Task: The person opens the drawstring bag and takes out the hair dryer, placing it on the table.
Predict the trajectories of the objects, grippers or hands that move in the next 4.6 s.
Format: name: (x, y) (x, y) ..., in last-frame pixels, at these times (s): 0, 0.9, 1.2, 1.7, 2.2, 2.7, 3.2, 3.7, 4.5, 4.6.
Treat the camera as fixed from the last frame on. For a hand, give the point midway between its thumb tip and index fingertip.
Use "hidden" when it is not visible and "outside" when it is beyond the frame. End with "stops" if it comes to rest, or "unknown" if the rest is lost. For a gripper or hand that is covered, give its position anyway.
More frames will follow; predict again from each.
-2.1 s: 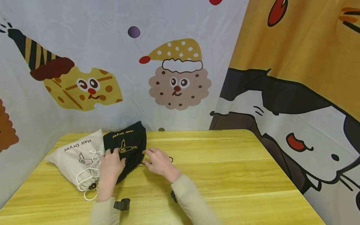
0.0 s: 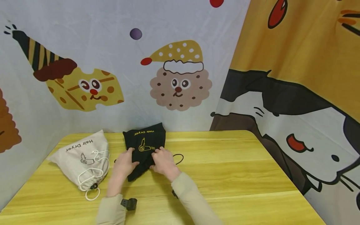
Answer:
black drawstring bag: (144, 148) (163, 147) (170, 146) (174, 146) stops
left hand: (136, 157) (155, 157) (162, 158) (168, 165) (168, 164) (166, 162) (165, 164) (163, 166) (160, 167) (160, 167)
right hand: (153, 163) (172, 162) (177, 162) (180, 163) (179, 163) (180, 161) (181, 161) (185, 162) (188, 164) (187, 164)

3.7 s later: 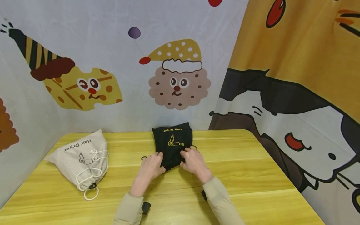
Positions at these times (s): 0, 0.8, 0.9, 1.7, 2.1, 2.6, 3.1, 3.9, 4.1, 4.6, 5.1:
right hand: (184, 161) (187, 163) (186, 163) (189, 162) (191, 162) (192, 161) (193, 161) (195, 161) (196, 161) (197, 160) (199, 160)

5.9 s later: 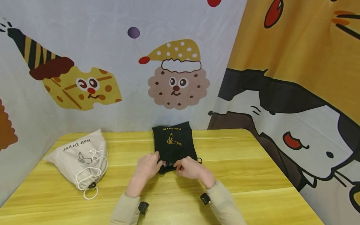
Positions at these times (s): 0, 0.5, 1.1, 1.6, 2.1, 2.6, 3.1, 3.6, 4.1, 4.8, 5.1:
pink hair dryer with black cord: hidden hidden hidden hidden (168, 162) (175, 165) (180, 165) (179, 163) (189, 165) (190, 165) (192, 164)
left hand: (160, 163) (158, 166) (157, 166) (157, 166) (158, 166) (159, 167) (166, 171) (166, 171) (160, 161) (147, 151) (145, 154)
right hand: (176, 170) (168, 164) (163, 163) (164, 162) (169, 165) (178, 166) (182, 166) (182, 166) (189, 166) (191, 166) (193, 165)

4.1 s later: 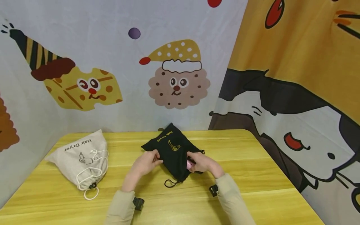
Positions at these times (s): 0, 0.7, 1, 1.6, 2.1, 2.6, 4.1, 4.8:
pink hair dryer with black cord: (189, 165) (191, 165) (192, 164) (195, 165) (196, 164) (197, 164) stops
left hand: (161, 161) (147, 151) (146, 154) (144, 156) (142, 156) (142, 155) (139, 155) (155, 153)
right hand: (190, 167) (191, 166) (194, 166) (196, 166) (197, 166) (198, 166) (205, 163) (201, 165)

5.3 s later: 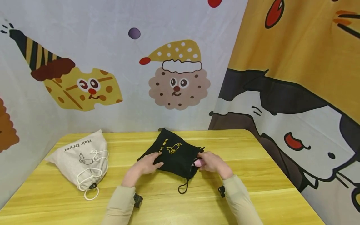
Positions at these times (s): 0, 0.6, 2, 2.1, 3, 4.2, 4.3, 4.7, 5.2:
pink hair dryer with black cord: (198, 162) (197, 162) (192, 167) stops
left hand: (163, 158) (164, 159) (161, 161) (161, 161) (157, 160) (168, 164) stops
right hand: (200, 166) (201, 165) (208, 168) (208, 168) (209, 168) (202, 168) (202, 168) (204, 168) (206, 168)

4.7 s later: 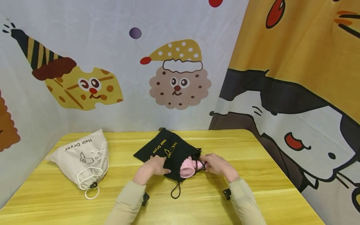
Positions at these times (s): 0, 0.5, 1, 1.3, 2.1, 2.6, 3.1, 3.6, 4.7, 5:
pink hair dryer with black cord: (189, 167) (190, 168) (191, 168) (193, 169) (196, 170) (201, 170) (205, 172) (210, 171) (213, 151) (215, 145)
right hand: (204, 167) (207, 167) (210, 169) (211, 169) (217, 172) (222, 173) (228, 175) (233, 176) (230, 166) (227, 163)

